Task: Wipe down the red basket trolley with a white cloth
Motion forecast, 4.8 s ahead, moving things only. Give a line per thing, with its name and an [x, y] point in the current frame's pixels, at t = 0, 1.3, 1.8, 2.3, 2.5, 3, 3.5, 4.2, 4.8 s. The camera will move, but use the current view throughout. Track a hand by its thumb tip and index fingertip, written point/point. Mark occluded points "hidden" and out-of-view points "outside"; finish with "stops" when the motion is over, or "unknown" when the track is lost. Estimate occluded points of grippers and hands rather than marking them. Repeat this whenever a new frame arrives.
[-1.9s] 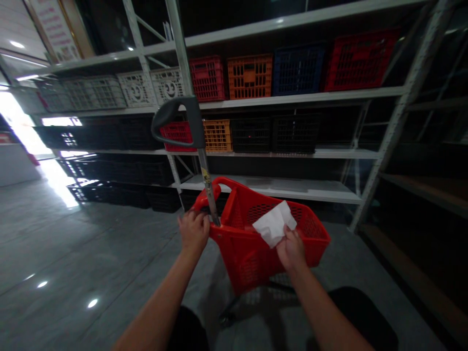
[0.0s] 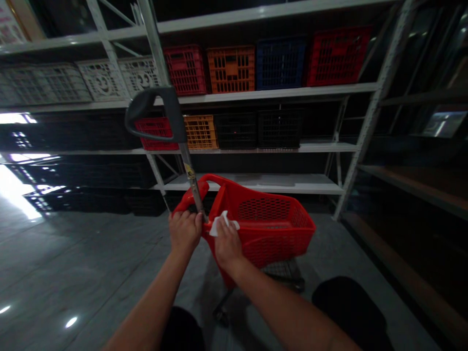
red basket trolley: [250, 232] [231, 222] [233, 217] [230, 217] [229, 219] [220, 224] [218, 232] [227, 230] [232, 233]
white cloth: [223, 224] [279, 241] [262, 252] [260, 252] [261, 250] [268, 225] [267, 245] [259, 233] [259, 219]
left hand: [202, 215]/[197, 221] [252, 232]/[250, 237] [246, 231]/[244, 235] [239, 235]/[240, 242] [234, 239]/[235, 246] [230, 245]/[231, 244] [253, 263]/[247, 270] [239, 272]/[230, 279] [233, 274]/[225, 280]
right hand: [222, 235]/[219, 220] [287, 253]/[277, 239] [263, 266]/[257, 248] [258, 265]/[253, 248] [265, 267]/[256, 251] [273, 231]/[267, 221] [272, 261]/[268, 245] [260, 246]/[254, 233] [260, 228]/[253, 221]

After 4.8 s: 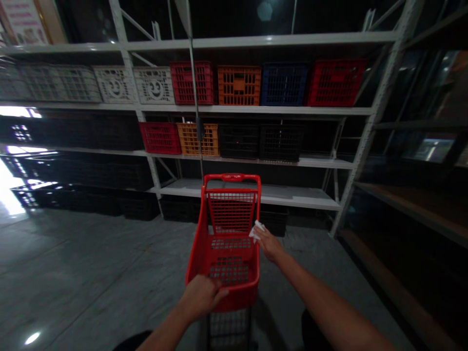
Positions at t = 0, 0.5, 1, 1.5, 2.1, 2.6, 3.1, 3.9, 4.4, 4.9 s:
red basket trolley: [228, 244] [222, 242] [223, 241] [226, 242] [228, 245] [224, 246] [222, 245] [220, 251] [218, 254] [219, 259]
white cloth: [257, 231] [234, 278] [246, 244] [252, 239] [242, 244] [260, 222] [248, 231] [295, 219] [301, 205] [293, 211]
left hand: [227, 289]/[217, 295] [224, 279]/[223, 288] [230, 283]/[228, 290] [223, 291]/[216, 298] [202, 292]/[192, 295] [203, 268]/[196, 276] [222, 250]/[211, 258] [212, 257]/[201, 265] [210, 261]/[201, 269] [198, 268]/[190, 278]
right hand: [258, 240]/[250, 232] [234, 310]/[224, 289] [240, 260]/[234, 250] [250, 252]/[243, 242] [239, 259]/[234, 245] [254, 232]/[251, 224] [245, 246]/[240, 233] [281, 237]/[279, 222] [299, 220]/[297, 208] [295, 224]/[288, 217]

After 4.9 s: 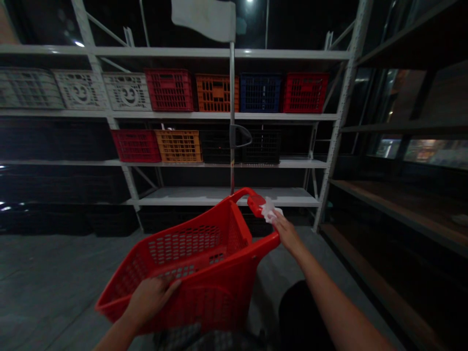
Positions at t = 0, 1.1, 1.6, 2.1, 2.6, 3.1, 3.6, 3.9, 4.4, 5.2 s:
red basket trolley: [201, 267] [190, 250] [191, 251] [192, 251] [194, 251] [197, 248] [205, 246] [204, 246] [199, 249] [199, 252]
white cloth: [271, 211] [234, 204] [232, 221] [241, 214] [237, 248] [223, 254] [260, 195] [247, 208] [245, 219] [260, 183]
left hand: [179, 279]/[170, 291] [233, 245]/[227, 250] [234, 247]/[229, 253] [234, 255]/[228, 261] [231, 252]/[227, 257] [213, 265]/[220, 251] [190, 254]/[201, 254] [223, 258]/[209, 251] [200, 259]/[188, 263] [180, 262]/[169, 265]
right hand: [272, 223]/[267, 217] [239, 209]/[234, 210] [239, 221]/[236, 227] [235, 208]/[239, 210] [237, 240]/[244, 247] [229, 280]/[217, 264] [259, 200]/[256, 198] [238, 217]/[245, 223] [248, 223]/[245, 224] [263, 182]/[259, 175]

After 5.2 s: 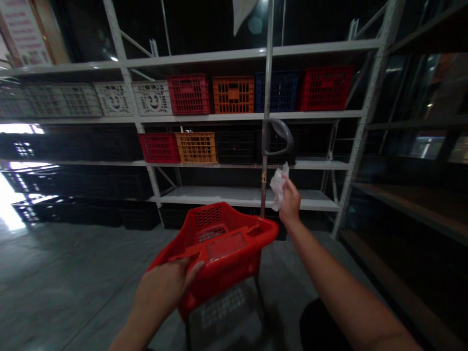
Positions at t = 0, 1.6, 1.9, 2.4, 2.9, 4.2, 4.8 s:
red basket trolley: [217, 253] [203, 252] [206, 251] [224, 243] [241, 249] [231, 246] [228, 244]
white cloth: [279, 186] [244, 230] [244, 236] [241, 210] [237, 246] [208, 230] [206, 234]
left hand: [201, 263]/[190, 264] [253, 272]/[234, 266] [252, 278]/[234, 264] [240, 262]/[228, 261] [225, 248]/[219, 255] [223, 266]/[212, 272] [224, 272]/[214, 278]
right hand: [282, 185]/[278, 177] [249, 200]/[241, 216] [229, 216]/[241, 218] [230, 191]/[240, 193] [236, 236]/[238, 236] [209, 238]/[201, 235] unknown

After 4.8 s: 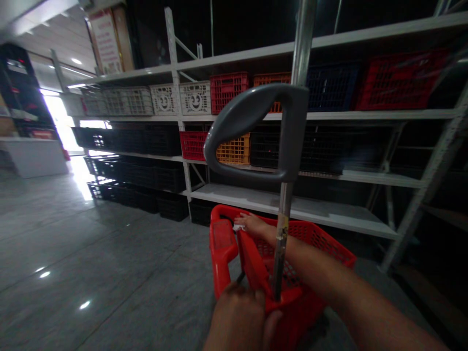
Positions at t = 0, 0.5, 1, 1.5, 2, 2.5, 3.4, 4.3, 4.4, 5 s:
red basket trolley: [278, 269] [283, 270] [288, 277] [290, 274] [282, 269] [282, 266] [292, 272] [291, 280] stops
white cloth: [246, 247] [246, 253] [262, 275] [269, 265] [356, 269] [263, 258] [348, 305] hidden hidden hidden
left hand: [279, 311]/[262, 312] [266, 298]/[247, 296] [257, 284]/[237, 285] [246, 267]/[230, 266] [235, 249]/[221, 252] [235, 248]/[219, 250] [237, 249]/[227, 229] unknown

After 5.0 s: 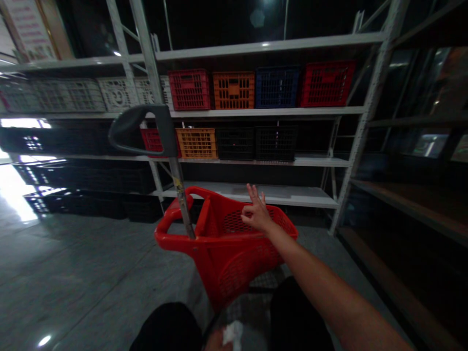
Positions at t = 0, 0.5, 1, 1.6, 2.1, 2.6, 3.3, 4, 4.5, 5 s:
white cloth: hidden [237, 306] [230, 315] [241, 316] [255, 283] [228, 293] [209, 239] [204, 235] [230, 237] [254, 243]
right hand: [244, 215]/[245, 217] [243, 262]/[241, 262] [239, 303]/[237, 303] [259, 275]/[256, 284] [240, 265]/[237, 271] [232, 315]/[220, 292] [201, 249]/[193, 233] [199, 247]/[193, 230] [228, 244]/[221, 232] [254, 249]/[246, 236]

